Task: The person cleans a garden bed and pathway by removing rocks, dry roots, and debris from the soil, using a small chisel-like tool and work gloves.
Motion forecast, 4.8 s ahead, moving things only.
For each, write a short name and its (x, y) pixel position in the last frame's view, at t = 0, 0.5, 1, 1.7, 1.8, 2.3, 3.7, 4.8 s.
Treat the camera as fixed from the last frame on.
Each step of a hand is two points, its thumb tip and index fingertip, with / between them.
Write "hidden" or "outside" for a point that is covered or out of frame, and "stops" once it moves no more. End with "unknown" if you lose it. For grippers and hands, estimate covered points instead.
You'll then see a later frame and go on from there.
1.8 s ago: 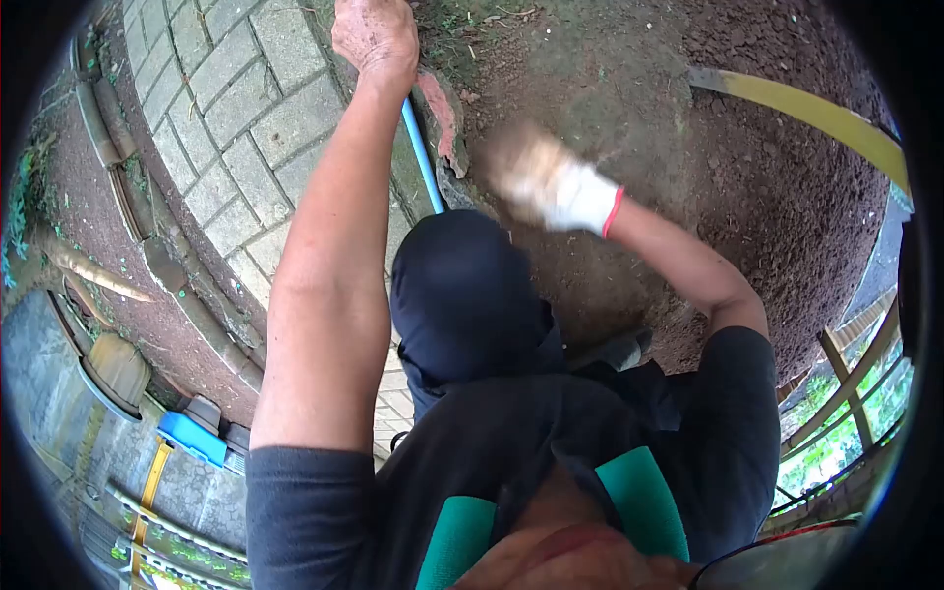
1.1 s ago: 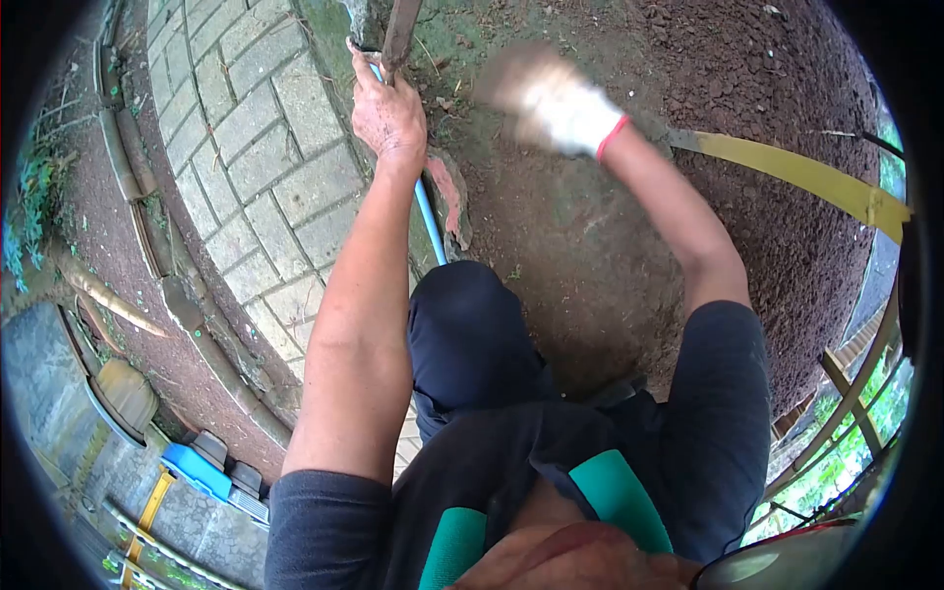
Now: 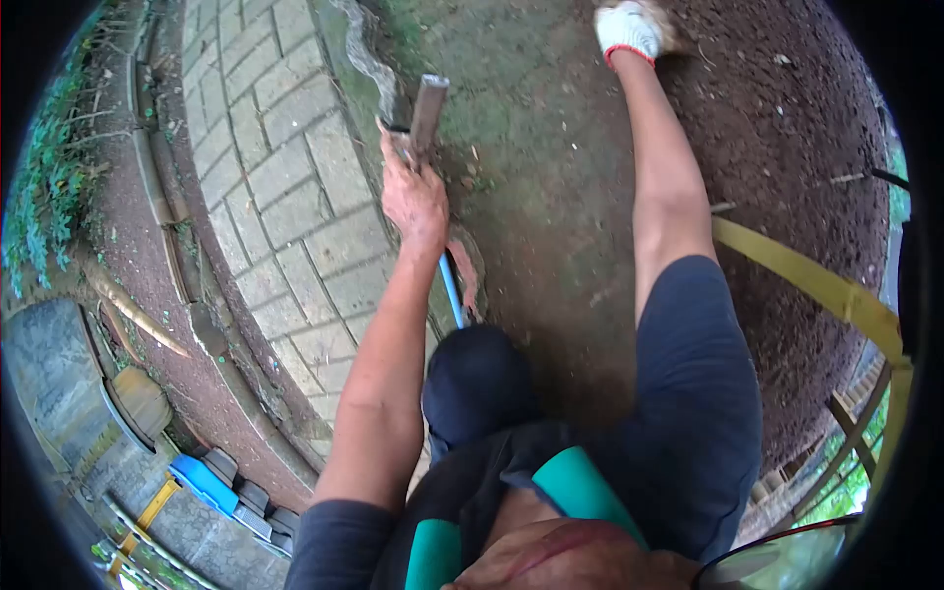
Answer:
wooden-handled metal chisel: (422, 136) (414, 128) (418, 126) (409, 129) (407, 131) (408, 129) (406, 203) outside
left hand: (418, 162)/(383, 133) (416, 157)/(385, 133) (419, 156)/(388, 133) (413, 155)/(384, 131) (413, 156)/(383, 130) (415, 158)/(384, 130) (403, 252)/(398, 249) (311, 13)/(308, 7)
right hand: (591, 2)/outside (647, 67)/(667, 64) (494, 205)/(494, 161) (724, 201)/(743, 187) (713, 141)/(726, 120) (766, 149)/(779, 146) (584, 349)/(614, 311) outside

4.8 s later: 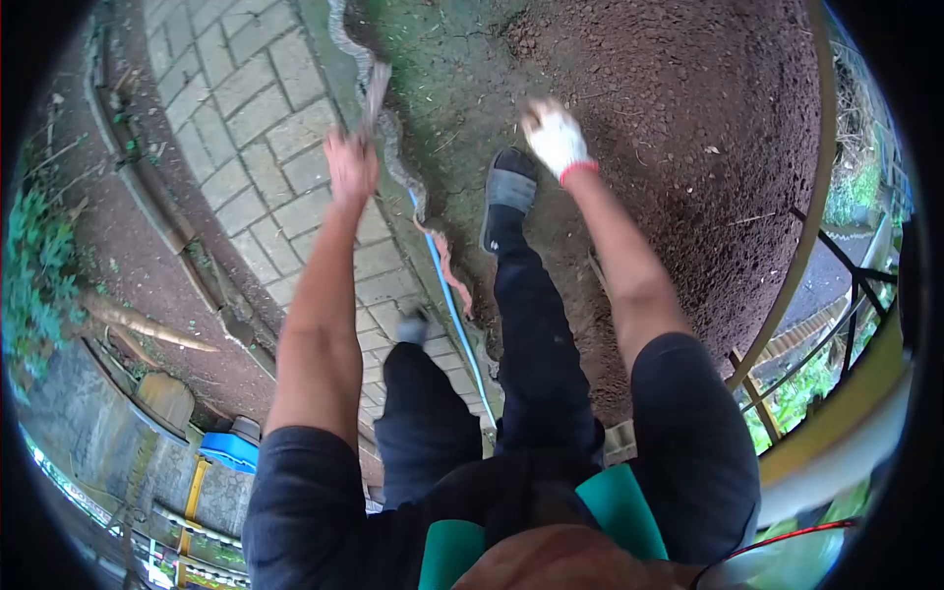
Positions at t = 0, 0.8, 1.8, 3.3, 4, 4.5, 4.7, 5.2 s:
wooden-handled metal chisel: (369, 115) outside outside outside (360, 5) (70, 169) hidden hidden
left hand: (364, 146)/(357, 133) (348, 11)/outside (348, 12)/outside (350, 8)/(355, 1) (354, 28)/(354, 18) (78, 138)/(116, 124) unknown
right hand: (530, 116)/(533, 108) (535, 57)/(530, 52) outside (607, 3)/(624, 8) outside (60, 306)/(92, 191) unknown

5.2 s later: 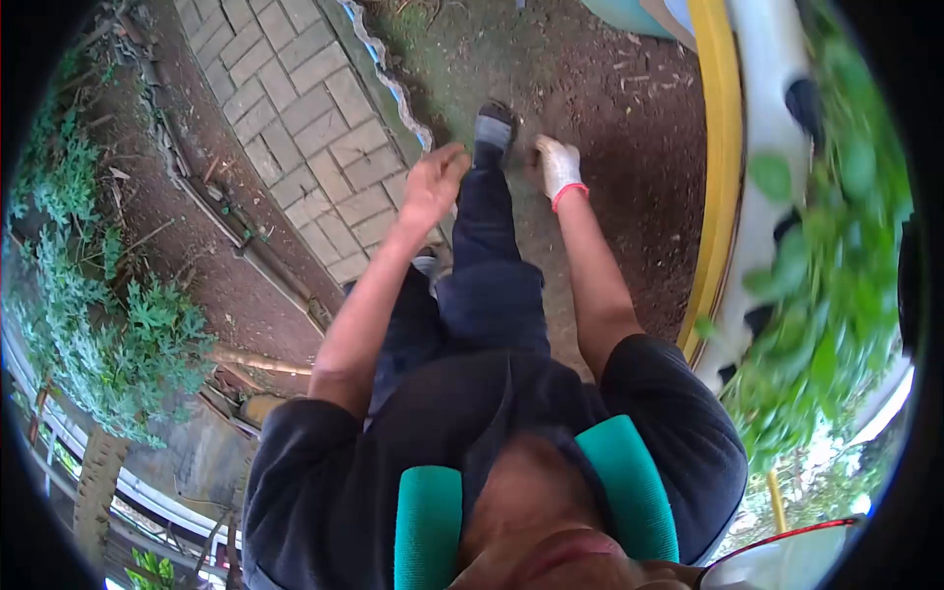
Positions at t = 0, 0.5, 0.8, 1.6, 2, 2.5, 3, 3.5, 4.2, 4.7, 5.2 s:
wooden-handled metal chisel: (535, 159) (498, 65) (506, 4) outside outside outside outside outside outside outside outside
left hand: (465, 162)/(457, 150) (425, 131)/(422, 130) (389, 107)/(392, 107) (387, 44)/(391, 53) outside outside outside (389, 15)/(387, 12) (373, 46)/(375, 41) (368, 71)/(368, 66) (374, 105)/(375, 94)
right hand: (534, 143)/(534, 148) (487, 76)/(489, 76) outside outside outside outside outside outside outside outside outside

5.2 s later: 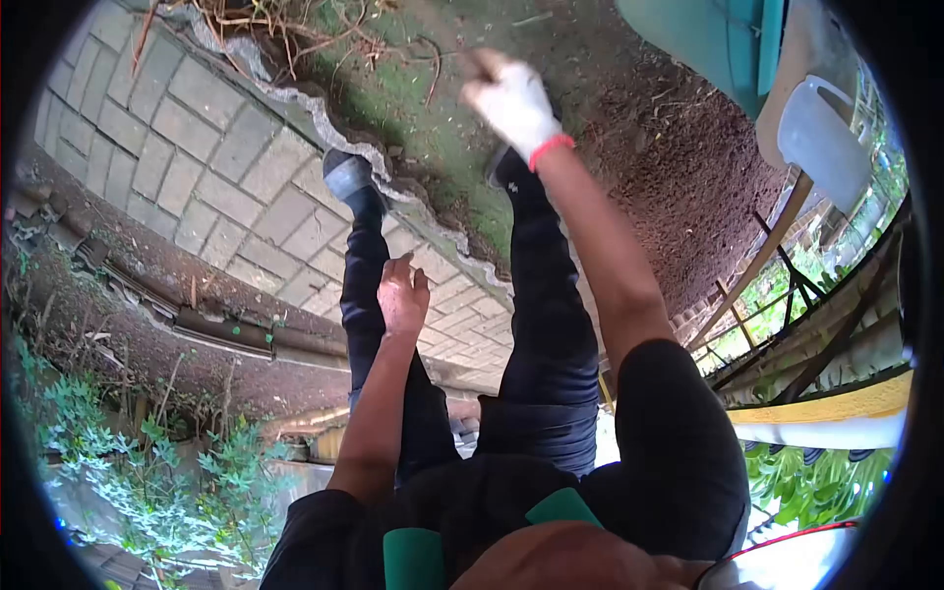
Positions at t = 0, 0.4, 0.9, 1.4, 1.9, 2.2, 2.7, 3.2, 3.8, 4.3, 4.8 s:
wooden-handled metal chisel: (468, 63) (536, 29) (449, 38) (401, 86) (323, 136) (243, 206) hidden hidden hidden hidden hidden
left hand: (418, 274)/(411, 256) (419, 271)/(413, 253) (417, 271)/(409, 253) (412, 263)/(402, 246) (395, 255)/(393, 250) (365, 264)/(373, 268) unknown
right hand: (484, 76)/(487, 64) (529, 54)/(535, 45) (403, 76)/(414, 75) (387, 86)/(395, 88) (314, 123)/(318, 122) (232, 201)/(249, 205) outside unknown

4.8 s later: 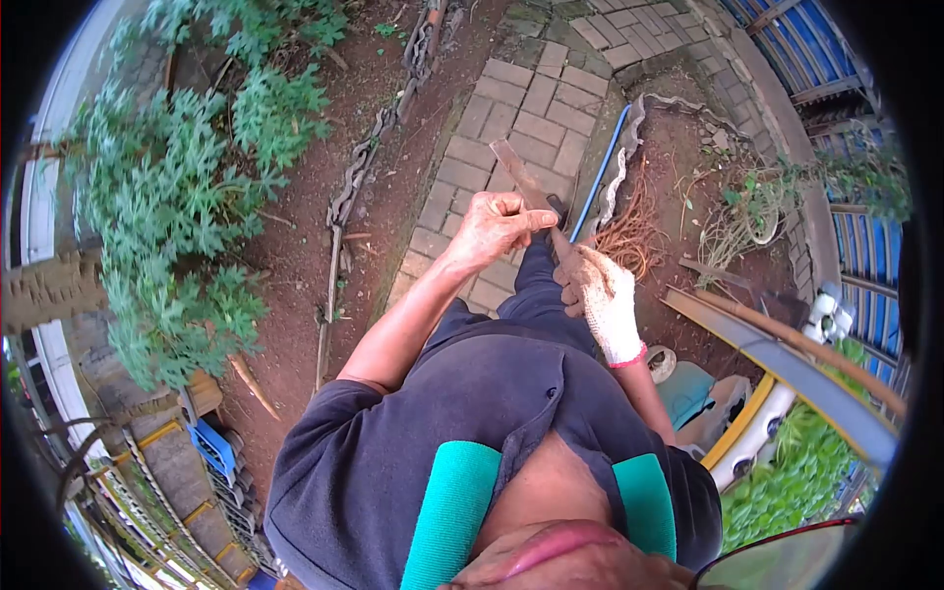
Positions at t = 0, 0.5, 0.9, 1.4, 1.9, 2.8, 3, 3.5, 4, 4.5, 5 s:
wooden-handled metal chisel: (546, 218) outside outside (554, 11) (548, 24) (548, 12) (558, 20) (578, 18) (575, 19) (568, 10) (550, 4)
handful of small grey stones: (720, 139) (720, 139) (720, 139) (720, 139) (720, 139) (720, 139) (720, 139) (729, 152) (733, 151) (738, 126) (564, 14)
left hand: (551, 217)/(532, 231) outside/(589, 5) outside (565, 15)/(565, 19) (557, 30)/(551, 31) (556, 20)/(553, 19) (564, 27)/(559, 27) (584, 22)/(579, 21) (582, 24)/(577, 24) (576, 15)/(573, 15) (558, 1)/(554, 4)
right hand: (580, 262)/(570, 249) (587, 20)/(593, 6) (630, 34)/(639, 39) (656, 85)/(668, 87) (658, 86)/(671, 90) (719, 133)/(735, 146) (729, 144)/(747, 153) (730, 140)/(741, 150) (731, 143)/(738, 151) (747, 120)/(743, 121) outside/(564, 2)

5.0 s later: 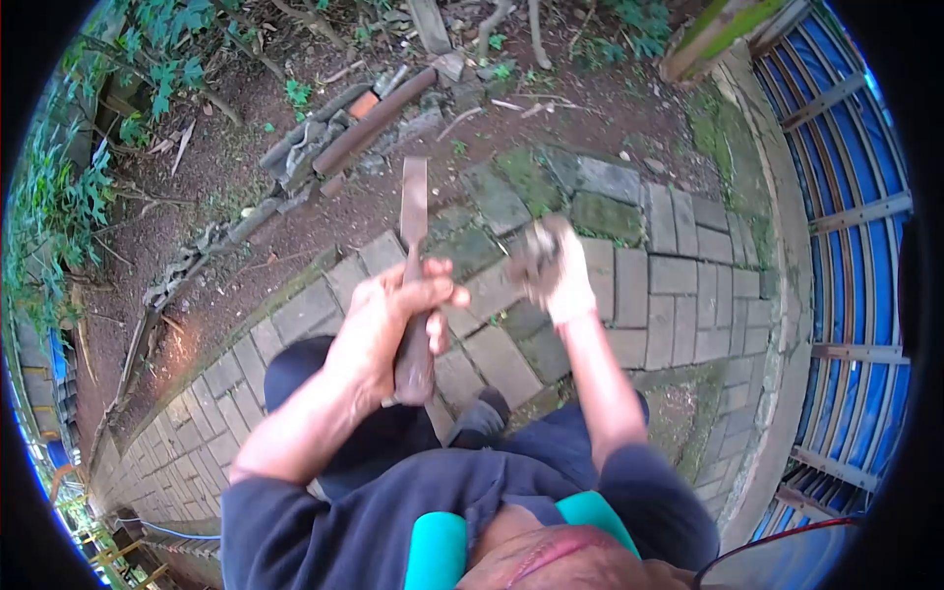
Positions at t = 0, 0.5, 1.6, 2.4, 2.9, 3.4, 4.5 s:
wooden-handled metal chisel: (415, 273) (371, 265) (479, 218) (484, 211) (488, 226) (490, 221) (522, 193)
handful of small grey stones: (534, 254) (454, 217) hidden hidden hidden hidden hidden
left hand: (443, 283)/(444, 271) (398, 274)/(402, 262) (514, 204)/(510, 209) (509, 205)/(504, 213) (514, 217)/(510, 221) (510, 215)/(508, 223) (535, 225)/(530, 218)
right hand: (557, 211)/(550, 229) (460, 203)/(454, 212) (650, 530)/(650, 537) (640, 531)/(657, 539) (637, 522)/(647, 543) (632, 525)/(645, 538) (662, 543)/(662, 533)

